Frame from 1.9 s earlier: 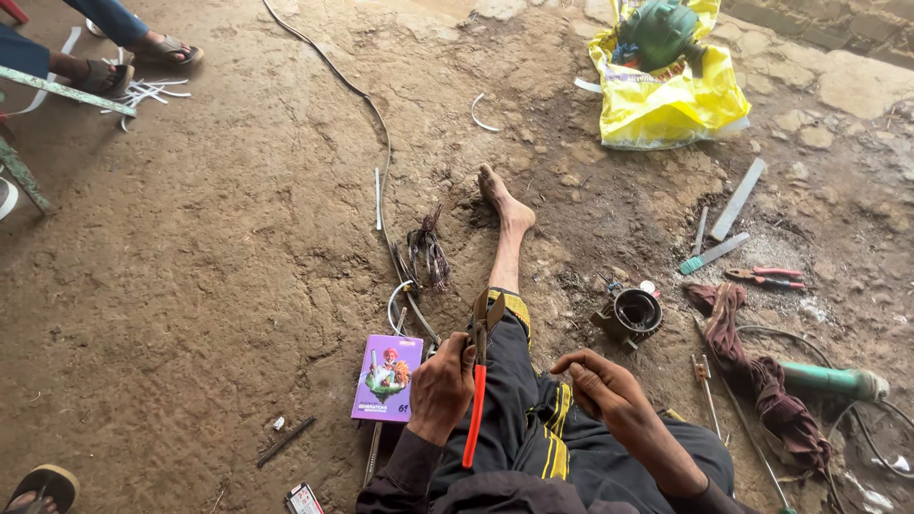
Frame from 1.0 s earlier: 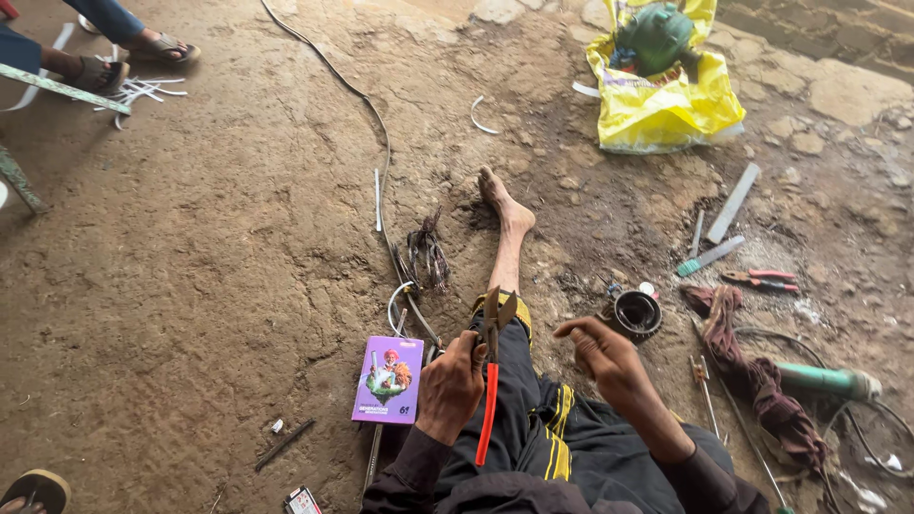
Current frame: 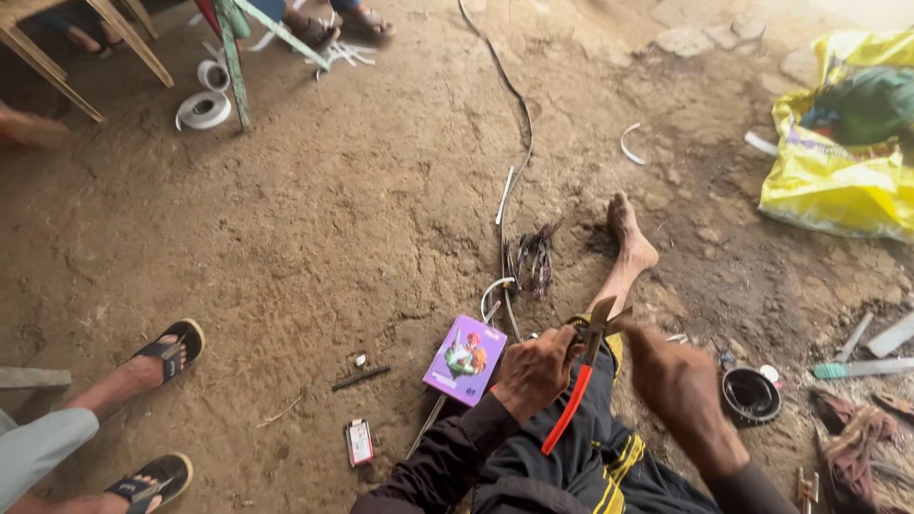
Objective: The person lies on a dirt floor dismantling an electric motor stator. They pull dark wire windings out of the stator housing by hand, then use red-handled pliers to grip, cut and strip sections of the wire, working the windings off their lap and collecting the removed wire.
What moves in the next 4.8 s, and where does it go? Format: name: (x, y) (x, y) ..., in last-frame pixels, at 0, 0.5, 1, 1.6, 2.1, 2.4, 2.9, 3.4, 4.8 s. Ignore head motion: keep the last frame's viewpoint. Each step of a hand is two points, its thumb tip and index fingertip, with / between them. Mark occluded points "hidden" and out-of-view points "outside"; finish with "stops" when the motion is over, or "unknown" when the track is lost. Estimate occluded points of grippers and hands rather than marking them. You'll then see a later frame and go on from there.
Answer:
red-handled cutting pliers: (587, 364) (584, 390) (611, 366) (551, 293) outside (659, 389) (585, 304) (587, 284) (909, 408)
bent strand of dark wire windings: hidden hidden hidden hidden (576, 403) hidden hidden hidden (588, 365)
left hand: (581, 347)/(568, 340) (586, 364)/(576, 361) (598, 345)/(589, 342) (606, 365)/(600, 339) (560, 352)/(564, 348) (661, 374)/(668, 371) (589, 288)/(577, 310) (580, 270)/(575, 284) (584, 320)/(591, 321)
right hand: (644, 327)/(643, 315) (678, 346)/(678, 334) (610, 393)/(597, 393) (590, 320)/(579, 335) outside (700, 410)/(666, 419) (746, 269)/(740, 254) (611, 282)/(607, 216) outside/(898, 408)

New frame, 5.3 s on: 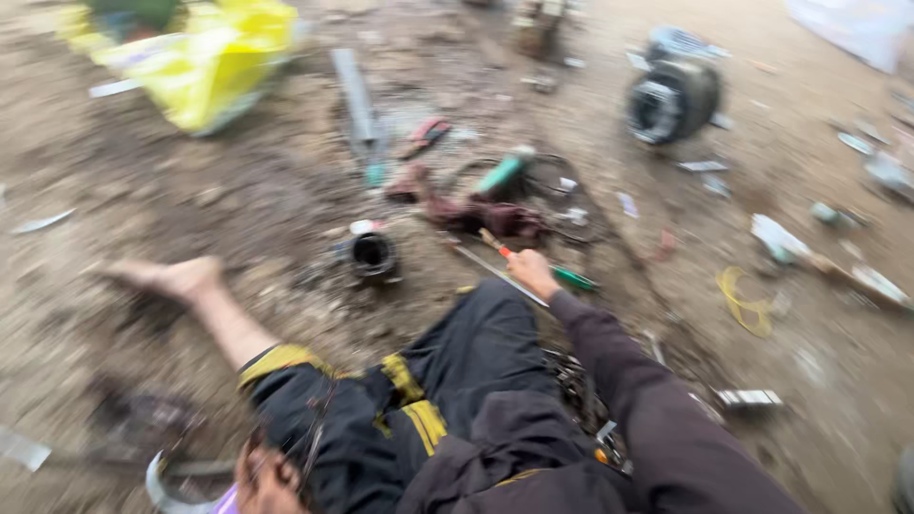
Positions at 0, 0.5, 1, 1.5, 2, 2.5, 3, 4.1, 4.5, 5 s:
red-handled cutting pliers: (504, 253) (519, 274) stops
bent strand of dark wire windings: (313, 440) (362, 420) (369, 413) (372, 400) (349, 397) (337, 401) (349, 405) (316, 363) (321, 367) (331, 364)
left hand: (245, 449)/(252, 433) (256, 425)/(266, 409) (318, 404)/(329, 386) (353, 407)/(356, 394) (333, 403)/(338, 390) (319, 405)/(327, 390) (311, 397)/(339, 381) (273, 378)/(257, 367) (275, 370)/(258, 362) (276, 367)/(257, 352)
right hand: (489, 239)/(498, 260) (476, 269)/(489, 254) (392, 360)/(379, 348) (396, 356)/(384, 350) (392, 357)/(423, 291) (378, 373)/(380, 297) (395, 384)/(366, 391) (348, 314)/(340, 297) (348, 303)/(341, 287) (341, 306)/(323, 297)

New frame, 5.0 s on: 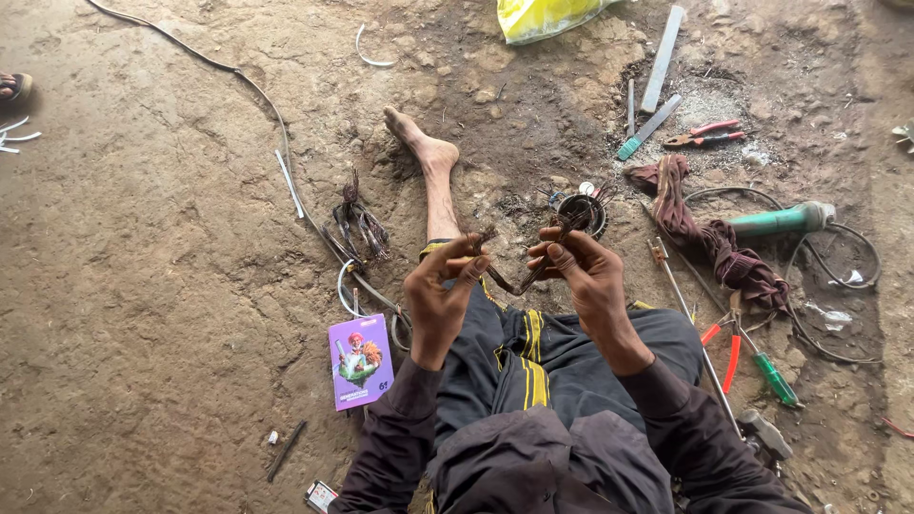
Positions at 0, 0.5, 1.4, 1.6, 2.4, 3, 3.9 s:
bent strand of dark wire windings: (517, 290) (524, 296) (517, 272) (517, 270) (550, 258) (552, 259) (525, 294)
left hand: (480, 262)/(474, 242) (451, 224)/(469, 227) (428, 225)/(423, 205) (430, 220)/(423, 200) (435, 250)/(399, 179) (471, 259)/(459, 221) (471, 269)/(471, 251)
right hand: (555, 249)/(545, 232) (554, 244)/(546, 222) (583, 234)/(574, 224) (583, 232)/(573, 223) (579, 361)/(568, 331) (560, 337)/(550, 325) (542, 352)/(551, 340)

